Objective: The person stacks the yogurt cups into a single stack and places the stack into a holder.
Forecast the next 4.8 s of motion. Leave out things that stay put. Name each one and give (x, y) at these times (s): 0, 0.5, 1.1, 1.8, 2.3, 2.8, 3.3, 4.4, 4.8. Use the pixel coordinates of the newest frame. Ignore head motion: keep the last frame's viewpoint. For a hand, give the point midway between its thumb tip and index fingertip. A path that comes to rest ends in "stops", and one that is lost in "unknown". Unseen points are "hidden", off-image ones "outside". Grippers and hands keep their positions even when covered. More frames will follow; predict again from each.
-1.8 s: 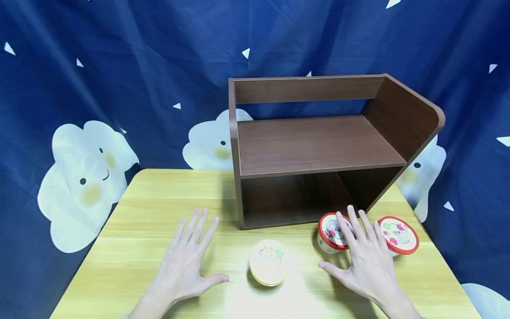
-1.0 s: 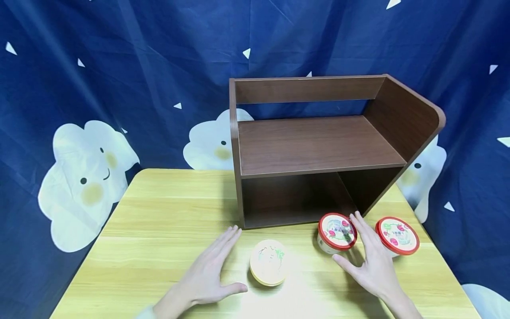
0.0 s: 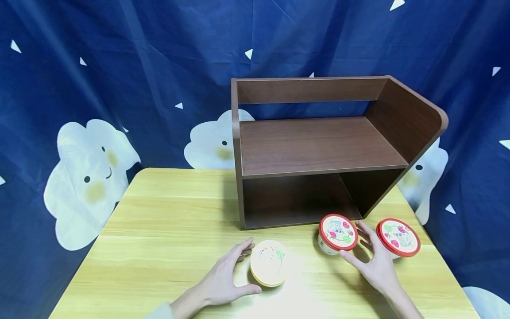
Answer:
yogurt cup with red lid: (337, 234) (337, 234) (338, 234) (337, 234) (337, 234) (336, 234) (335, 233) (325, 236) (320, 237)
left hand: (254, 265) (260, 264) (263, 265) stops
right hand: (351, 238) (348, 239) (344, 237) (343, 238) (343, 238) (343, 239) (341, 237) (331, 241) (327, 241)

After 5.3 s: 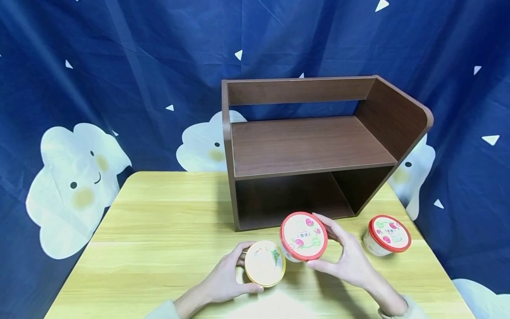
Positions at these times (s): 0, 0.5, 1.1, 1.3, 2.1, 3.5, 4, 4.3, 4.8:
yogurt cup with red lid: (303, 237) (293, 241) (282, 246) (280, 248) (276, 249) (270, 252) stops
right hand: (310, 241) (300, 242) (290, 246) (288, 247) (282, 249) (276, 251) (282, 250) (297, 247) (332, 240)

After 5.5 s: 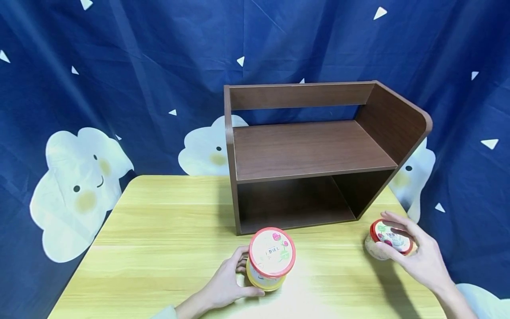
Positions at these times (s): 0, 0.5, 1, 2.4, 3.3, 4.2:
yogurt cup with red lid: (389, 238) (389, 238) (389, 238) (389, 239) (388, 239) (376, 236)
right hand: (382, 233) (403, 230) (406, 233) (402, 243) (399, 243) (387, 241)

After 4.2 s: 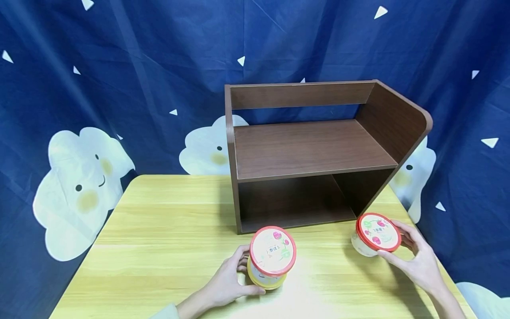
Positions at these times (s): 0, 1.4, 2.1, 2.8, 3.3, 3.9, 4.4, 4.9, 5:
yogurt cup with red lid: (376, 235) (353, 225) (342, 223) (329, 224) (316, 225) (306, 226) (296, 230) (289, 234) (289, 234)
right hand: (388, 240) (364, 231) (355, 228) (342, 229) (329, 228) (318, 227) (308, 231) (302, 234) (301, 234)

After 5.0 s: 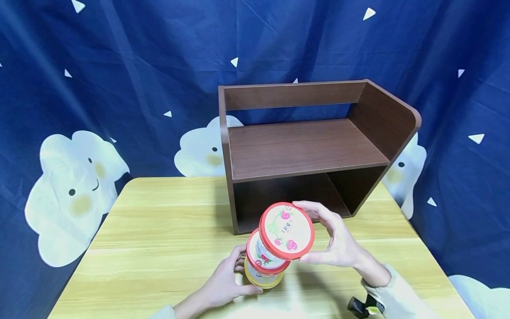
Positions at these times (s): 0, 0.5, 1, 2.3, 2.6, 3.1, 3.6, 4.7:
yogurt cup with red lid: (284, 233) (280, 234) (276, 234) stops
right hand: (296, 232) (291, 233) (286, 231) (294, 233) (299, 239) (296, 252) (290, 257) (278, 265)

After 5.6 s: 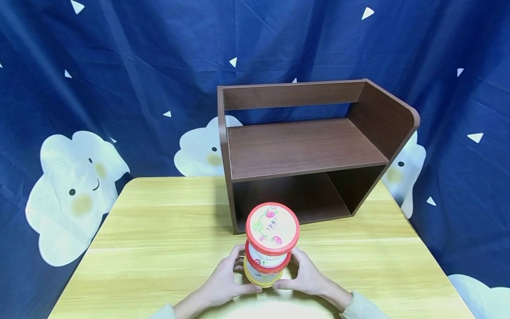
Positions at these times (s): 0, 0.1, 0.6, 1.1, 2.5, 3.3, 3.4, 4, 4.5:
yogurt cup with yellow lid: (263, 276) (263, 277) (263, 276) (266, 278) (270, 277) (270, 277) (270, 277) (270, 277) (276, 270)
yogurt cup with red lid: (267, 262) (267, 262) (267, 262) (270, 262) (276, 262) (276, 262) (276, 262) (276, 262) (283, 254)
yogurt cup with red lid: (272, 232) (272, 232) (271, 232) (276, 232) (284, 232) (283, 231) (283, 232) (283, 231) (290, 222)
left hand: (256, 268) (256, 267) (256, 267) (251, 265) (228, 206) (229, 201) stops
right hand: (272, 266) (271, 267) (269, 268) (272, 268) (277, 270) (278, 271) (278, 271) (277, 270) (283, 265)

